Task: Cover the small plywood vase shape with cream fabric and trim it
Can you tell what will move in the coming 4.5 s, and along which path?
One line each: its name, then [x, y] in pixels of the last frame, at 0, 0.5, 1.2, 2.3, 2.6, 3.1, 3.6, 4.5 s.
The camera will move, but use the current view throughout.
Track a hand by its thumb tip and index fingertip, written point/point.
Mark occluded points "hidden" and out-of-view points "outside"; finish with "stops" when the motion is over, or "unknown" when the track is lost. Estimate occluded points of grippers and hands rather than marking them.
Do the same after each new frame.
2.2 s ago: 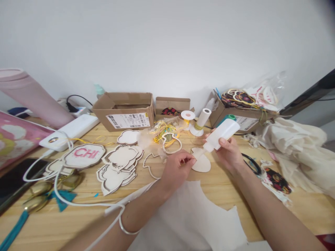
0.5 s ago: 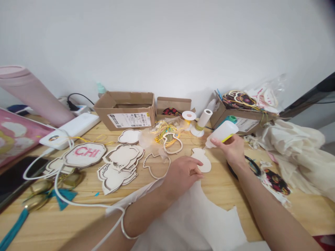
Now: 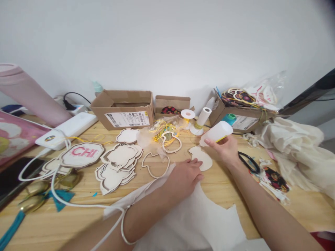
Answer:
left hand: [202, 175]/[203, 179] [212, 181]/[202, 184] [224, 211]/[227, 193] unknown

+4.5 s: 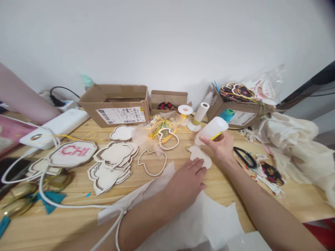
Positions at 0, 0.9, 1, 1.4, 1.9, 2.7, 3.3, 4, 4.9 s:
white plastic glue bottle with yellow label: [212, 130] [209, 133] [210, 133] [210, 134] [213, 132] [212, 131] [219, 128] [212, 132] [211, 133]
left hand: [205, 184]/[207, 169] [204, 180]/[207, 171] [204, 180]/[207, 172] [204, 181]/[207, 171] [203, 180]/[205, 173] [206, 185]/[208, 172] [206, 185]/[208, 171] [211, 192]/[209, 173] [211, 193]/[209, 174]
right hand: [198, 137]/[204, 134] [197, 142]/[201, 136] [197, 142]/[201, 136] [197, 143]/[200, 135] [202, 141]/[205, 134] [201, 138]/[203, 133] [208, 135]/[213, 130] [201, 141]/[203, 133] [200, 144]/[201, 137]

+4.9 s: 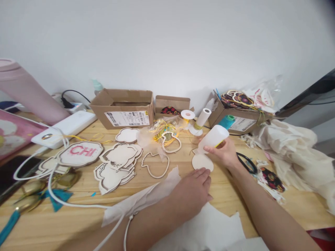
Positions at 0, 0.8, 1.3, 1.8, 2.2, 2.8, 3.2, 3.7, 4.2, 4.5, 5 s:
white plastic glue bottle with yellow label: [214, 138] [214, 138] [212, 139] [212, 140] [210, 142] [229, 130] [229, 138] [225, 137] stops
right hand: [203, 148]/[203, 141] [203, 147]/[203, 140] [201, 151]/[202, 143] [201, 152]/[201, 144] [201, 154]/[200, 145] [217, 137]/[218, 131] [217, 144]/[220, 139] [214, 143]/[216, 138] [214, 142]/[217, 138] [211, 141]/[214, 136] [213, 142]/[215, 136]

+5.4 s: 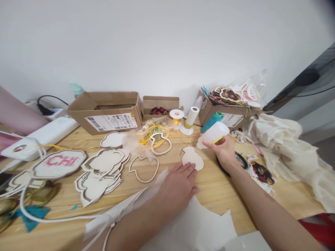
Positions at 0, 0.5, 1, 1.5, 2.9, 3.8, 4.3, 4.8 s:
white plastic glue bottle with yellow label: [214, 135] [216, 137] [218, 139] [215, 137] [217, 137] [221, 139] [220, 144] [218, 147]
left hand: [198, 187]/[197, 171] [198, 188]/[198, 172] [198, 187]/[198, 171] [197, 187]/[198, 171] [198, 187]/[198, 171] [194, 177]/[194, 165] [192, 177]/[193, 166] [195, 179]/[193, 166]
right hand: [203, 142]/[205, 136] [205, 145]/[207, 139] [205, 146]/[207, 140] [207, 147]/[207, 140] [209, 147]/[209, 139] [213, 148]/[211, 140] [213, 153]/[211, 143] [212, 158]/[209, 147]

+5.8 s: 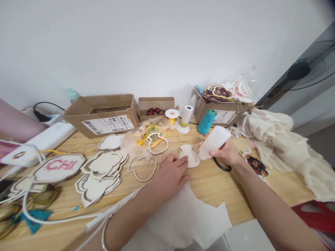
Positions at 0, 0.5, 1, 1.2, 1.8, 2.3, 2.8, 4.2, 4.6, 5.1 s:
white plastic glue bottle with yellow label: [214, 142] [209, 146] [210, 145] [216, 140] [197, 136] [195, 137] [192, 140] [215, 132] [198, 146] [198, 148]
left hand: [190, 175]/[190, 162] [190, 176]/[190, 162] [190, 176]/[190, 162] [190, 176]/[190, 164] [214, 202]/[198, 165] [215, 204]/[197, 165] [215, 204]/[197, 166] [172, 155]/[182, 152] [169, 158]/[180, 151] [170, 158]/[180, 152]
right hand: [207, 156]/[203, 143] [203, 161]/[199, 149] [205, 158]/[201, 146] [212, 151]/[207, 139] [187, 148]/[189, 139] [185, 149]/[186, 140] [186, 154]/[185, 143] [207, 140]/[202, 131] [188, 159]/[188, 146] [190, 163]/[188, 148]

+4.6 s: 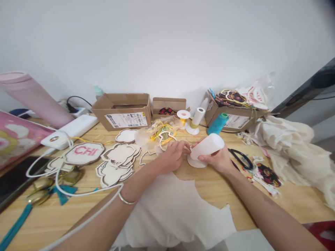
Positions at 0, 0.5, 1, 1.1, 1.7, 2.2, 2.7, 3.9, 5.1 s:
white plastic glue bottle with yellow label: [208, 146] [208, 148] [207, 148] [209, 149] [207, 148] [209, 148] [215, 147] [225, 140] [250, 135]
left hand: [179, 155]/[189, 150] [179, 155]/[189, 151] [180, 155]/[189, 152] [180, 155]/[189, 152] [180, 155]/[189, 153] [180, 155]/[189, 153] [180, 155]/[189, 154] [180, 156]/[190, 156] [186, 151]/[187, 153]
right hand: [197, 158]/[198, 145] [199, 161]/[198, 147] [200, 161]/[199, 147] [201, 162]/[199, 148] [199, 162]/[197, 148] [205, 162]/[201, 150] [206, 161]/[203, 150] [216, 151]/[215, 144] [255, 133]/[253, 138]

